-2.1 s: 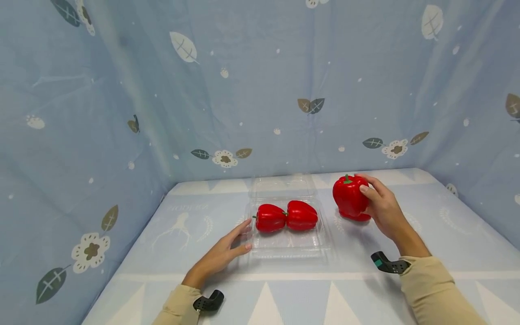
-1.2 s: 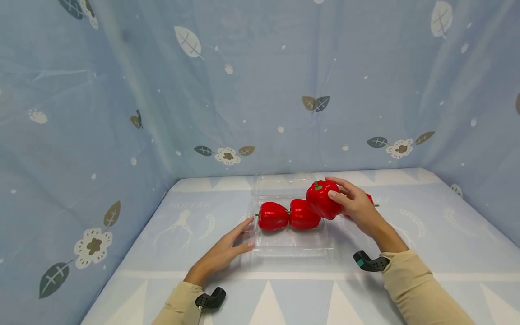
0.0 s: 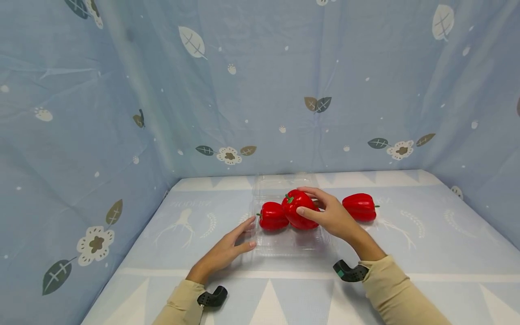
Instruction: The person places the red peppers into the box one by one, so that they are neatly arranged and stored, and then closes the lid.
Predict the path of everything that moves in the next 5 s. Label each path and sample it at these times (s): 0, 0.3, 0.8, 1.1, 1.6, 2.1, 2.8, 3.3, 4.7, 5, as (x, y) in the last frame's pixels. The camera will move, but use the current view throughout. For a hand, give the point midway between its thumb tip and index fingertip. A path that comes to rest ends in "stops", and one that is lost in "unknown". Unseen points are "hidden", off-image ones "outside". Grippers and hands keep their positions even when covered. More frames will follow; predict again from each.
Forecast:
red bell pepper: (300, 209) (293, 216) (284, 225) (279, 228) (272, 232) stops
right hand: (296, 201) (288, 208) (276, 220) (271, 225) (271, 231) (270, 232) (269, 235) (269, 235) (282, 224) (304, 207)

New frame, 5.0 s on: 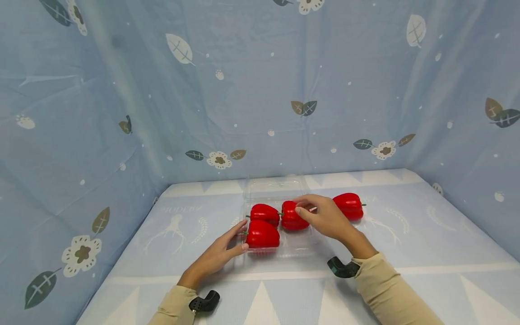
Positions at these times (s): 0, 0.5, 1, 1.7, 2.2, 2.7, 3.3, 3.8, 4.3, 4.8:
right hand: (293, 207) (335, 188) (358, 186) (358, 196) (351, 201) (350, 204) (351, 199) (351, 198) (352, 194) (347, 193)

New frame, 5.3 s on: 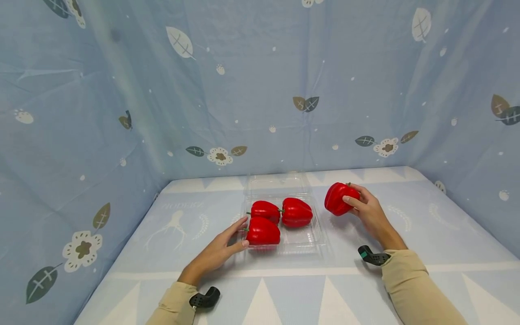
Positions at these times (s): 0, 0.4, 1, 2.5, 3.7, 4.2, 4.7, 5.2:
red bell pepper: (341, 199) (339, 198) (333, 199) (313, 209) (300, 225) (298, 228) stops
right hand: (343, 190) (341, 188) (334, 188) (310, 201) (294, 222) (292, 225) (292, 227) (292, 221)

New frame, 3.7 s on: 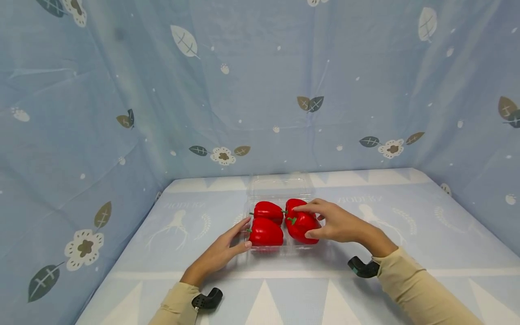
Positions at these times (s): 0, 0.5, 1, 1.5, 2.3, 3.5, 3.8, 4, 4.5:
right hand: (298, 224) (296, 226) (296, 228) (296, 222) (317, 185) (314, 185) (310, 183) (310, 183) (311, 178)

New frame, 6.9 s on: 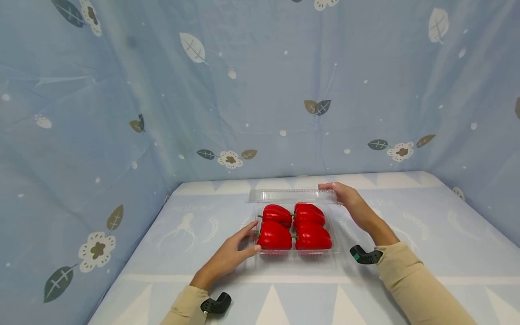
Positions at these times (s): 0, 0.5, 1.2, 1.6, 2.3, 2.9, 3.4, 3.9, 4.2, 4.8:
right hand: (324, 188) (318, 213) (316, 221) (317, 220) (331, 221) (330, 232) stops

